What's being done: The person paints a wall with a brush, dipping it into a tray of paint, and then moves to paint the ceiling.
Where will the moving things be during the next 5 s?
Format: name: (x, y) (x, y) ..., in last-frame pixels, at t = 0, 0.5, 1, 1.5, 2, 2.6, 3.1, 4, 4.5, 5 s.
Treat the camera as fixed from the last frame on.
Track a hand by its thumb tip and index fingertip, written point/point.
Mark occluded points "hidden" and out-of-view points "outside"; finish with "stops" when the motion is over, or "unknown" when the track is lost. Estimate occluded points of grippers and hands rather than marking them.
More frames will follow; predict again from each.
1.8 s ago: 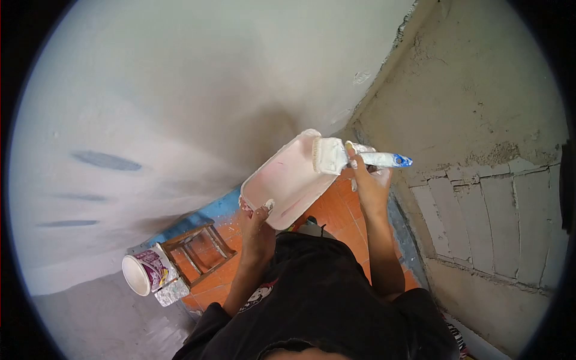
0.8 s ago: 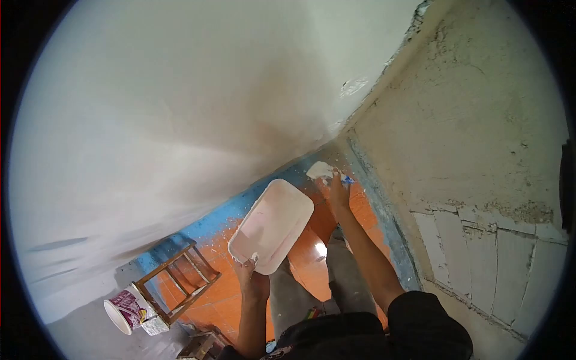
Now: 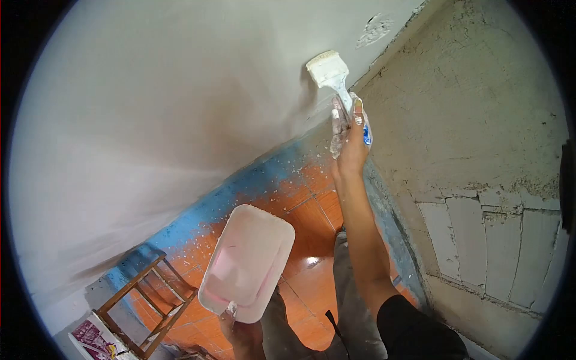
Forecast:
white paintbrush with blue handle tip: (339, 87) (298, 139) (310, 115) (295, 145) (343, 84) (363, 70) (328, 109) (346, 210) (366, 207) (350, 204)
pink plastic paint tray: (247, 263) (246, 265) (246, 270) (258, 256) (264, 251) (274, 247) (270, 240) (306, 228) (300, 237) (286, 250)
left hand: (228, 312)/(219, 282) (235, 306)/(222, 284) (234, 313)/(228, 285) (254, 290)/(245, 270) (254, 290)/(244, 264) (265, 294)/(255, 262) (260, 290)/(251, 257) (296, 271)/(279, 242) (294, 276)/(272, 248) (278, 290)/(257, 260)
right hand: (354, 106)/(344, 99) (305, 141)/(301, 141) (323, 131)/(320, 123) (300, 148)/(298, 147) (356, 107)/(350, 98) (384, 85)/(372, 80) (340, 121)/(332, 118) (350, 212)/(351, 206) (385, 200)/(381, 202) (375, 191)/(367, 193)

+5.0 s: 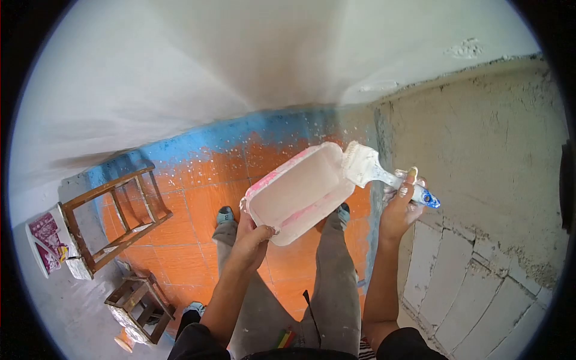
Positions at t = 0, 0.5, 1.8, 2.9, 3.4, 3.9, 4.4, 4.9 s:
white paintbrush with blue handle tip: (383, 175) (287, 150) (248, 97) (268, 100) (269, 117) (281, 93) (274, 116) (290, 81)
pink plastic paint tray: (298, 193) (219, 213) (188, 228) (197, 221) (206, 223) (210, 223) (208, 222) (209, 227)
left hand: (273, 230)/(262, 192) (198, 251)/(197, 218) (166, 258)/(170, 232) (172, 253)/(175, 227) (185, 252)/(186, 230) (188, 253)/(189, 229) (187, 250)/(188, 229) (186, 259)/(187, 232)
right hand: (412, 174)/(402, 173) (302, 169)/(300, 151) (247, 119)/(243, 124) (263, 117)/(261, 121) (270, 123)/(267, 132) (278, 111)/(271, 117) (274, 123)/(270, 130) (287, 104)/(280, 113)

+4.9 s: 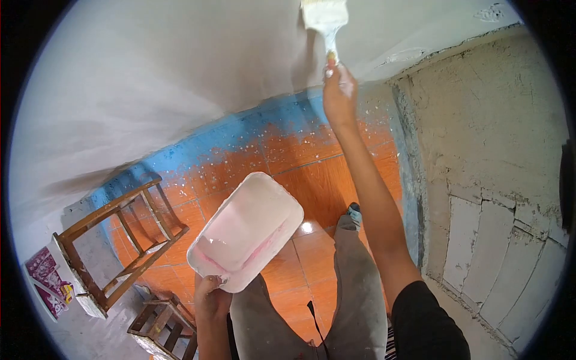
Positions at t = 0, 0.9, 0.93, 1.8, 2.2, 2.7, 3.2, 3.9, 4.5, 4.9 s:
white paintbrush with blue handle tip: (329, 35) (353, 29) (345, 35) (320, 33) (283, 104) (258, 65) (267, 114) (198, 102) (245, 244) (229, 231)
pink plastic paint tray: (245, 231) (261, 226) (260, 225) (240, 229) (223, 227) (203, 237) (203, 237) (189, 232) (204, 225) (209, 229)
left hand: (219, 280)/(214, 242) (232, 278)/(225, 236) (232, 276)/(225, 236) (211, 280)/(210, 242) (197, 272)/(198, 241) (175, 281)/(178, 247) (178, 278)/(182, 253) (165, 277)/(170, 240) (187, 268)/(183, 226) (192, 274)/(186, 228)
right hand: (328, 61)/(320, 74) (353, 53)/(342, 70) (344, 62)/(333, 75) (323, 63)/(317, 93) (285, 116)/(284, 123) (267, 86)/(261, 113) (269, 121)/(271, 129) (214, 162)/(215, 171) (272, 251)/(270, 240) (242, 238)/(241, 224)

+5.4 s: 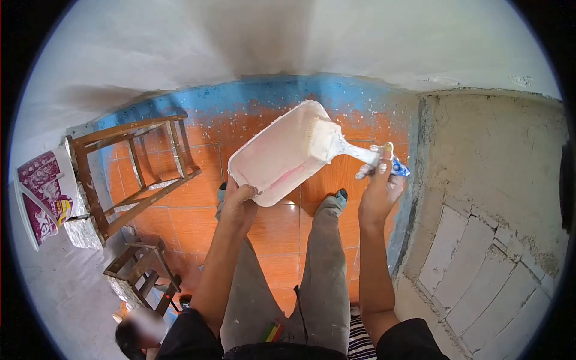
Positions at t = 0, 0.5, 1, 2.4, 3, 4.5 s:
white paintbrush with blue handle tip: (351, 150) (341, 133) (302, 85) (303, 83) (314, 57) (291, 89)
pink plastic paint tray: (282, 153) (255, 163) (236, 162) (235, 158) (229, 163) (224, 164)
left hand: (253, 190)/(248, 156) (225, 199)/(223, 165) (212, 192)/(211, 167) (213, 184)/(212, 167) (201, 192)/(204, 172) (197, 193)/(199, 174)
right hand: (385, 152)/(374, 150) (364, 145)/(356, 139) (303, 89)/(298, 93) (304, 87)/(301, 92) (308, 74)/(302, 79) (291, 92)/(288, 99)

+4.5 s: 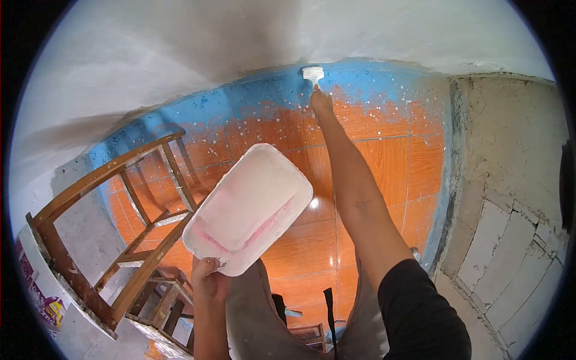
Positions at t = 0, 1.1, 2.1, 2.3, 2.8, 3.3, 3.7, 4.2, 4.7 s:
white paintbrush with blue handle tip: (315, 81) (307, 75) (400, 302) (425, 352) hidden hidden hidden hidden hidden
pink plastic paint tray: (248, 209) (240, 214) (275, 249) (313, 304) hidden hidden hidden hidden hidden
left hand: (216, 264)/(213, 225) (207, 270)/(207, 228) (226, 310)/(218, 236) outside/(234, 281) unknown
right hand: (316, 85)/(312, 95) (309, 83)/(306, 91) (448, 306)/(433, 291) (451, 351)/(457, 338) unknown

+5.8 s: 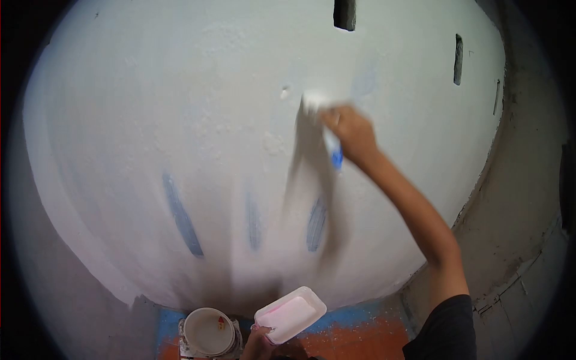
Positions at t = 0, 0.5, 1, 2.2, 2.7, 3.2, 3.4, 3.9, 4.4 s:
white paintbrush with blue handle tip: (323, 121) (333, 18) (306, 107) (254, 209) (231, 194) (293, 266) (311, 304) (305, 313) (257, 313)
pink plastic paint tray: (290, 315) (286, 314) (279, 318) (276, 324) (266, 332) (268, 331) (269, 331) (259, 343) (195, 345)
left hand: (272, 327)/(276, 312) (269, 328)/(274, 312) (263, 333)/(267, 316) (257, 341)/(260, 324) (251, 351)/(249, 334) (254, 356)/(248, 339) (260, 356)/(251, 337) outside/(239, 347) outside/(175, 343)
right hand: (333, 125)/(321, 113) (331, 25)/(332, 20) (309, 120)/(300, 110) (265, 204)/(252, 195) (237, 188)/(230, 178) (277, 268)/(275, 259) (296, 308)/(296, 302) (292, 314)/(292, 307) (249, 307)/(253, 306)

